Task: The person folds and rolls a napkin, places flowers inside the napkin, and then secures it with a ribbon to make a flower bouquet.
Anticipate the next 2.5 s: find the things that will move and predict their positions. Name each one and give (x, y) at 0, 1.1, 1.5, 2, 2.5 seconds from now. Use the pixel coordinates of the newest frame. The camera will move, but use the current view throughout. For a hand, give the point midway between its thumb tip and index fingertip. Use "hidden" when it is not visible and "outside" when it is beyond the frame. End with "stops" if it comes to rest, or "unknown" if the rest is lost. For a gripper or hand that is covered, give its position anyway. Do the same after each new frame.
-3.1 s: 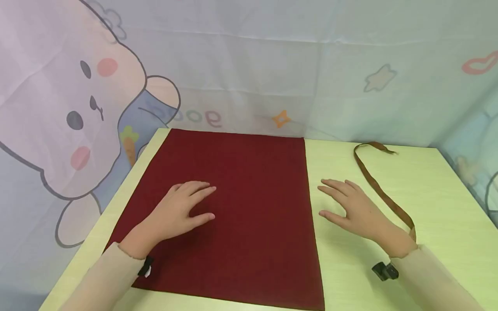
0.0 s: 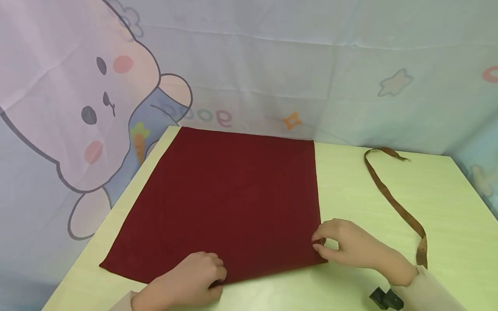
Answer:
dark red cloth napkin: (230, 206) (226, 201) (221, 197) (220, 193) (220, 191)
left hand: (214, 278) (222, 239) (220, 221) (213, 208) (211, 196)
right hand: (308, 241) (288, 190) (282, 174) (268, 159) (264, 149)

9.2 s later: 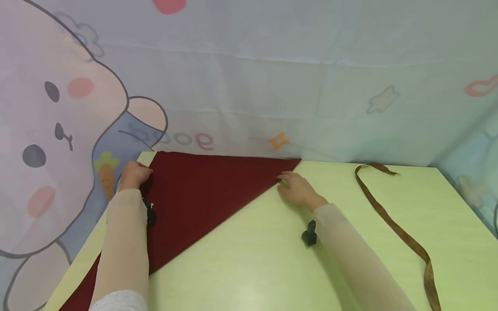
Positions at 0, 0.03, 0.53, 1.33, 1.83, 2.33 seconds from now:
left hand: (155, 171) (155, 171) (149, 176) stops
right hand: (275, 179) (275, 179) (275, 179) (275, 175) (291, 158) (293, 159)

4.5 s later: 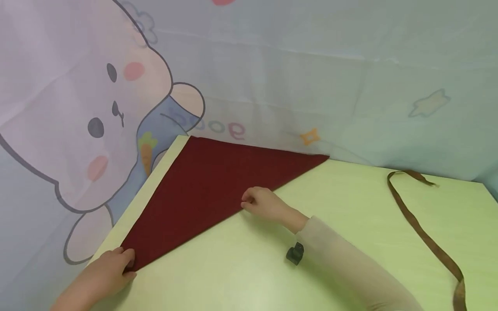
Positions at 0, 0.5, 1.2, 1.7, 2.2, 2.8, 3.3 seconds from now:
left hand: (139, 263) (118, 280) (120, 282) (118, 281) (116, 280) (109, 279) unknown
right hand: (241, 201) (204, 227) (227, 209) (275, 184) (308, 168) (294, 162) unknown

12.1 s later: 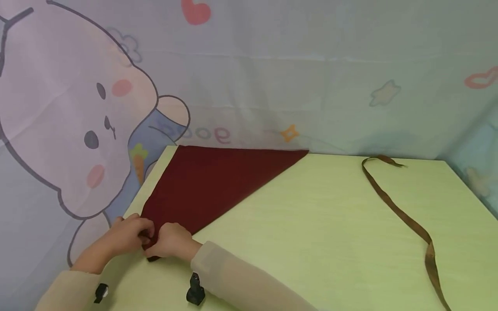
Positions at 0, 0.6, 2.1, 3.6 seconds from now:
left hand: (155, 235) (158, 233) (166, 225) (179, 217)
right hand: (160, 246) (172, 239) (174, 236) (185, 227)

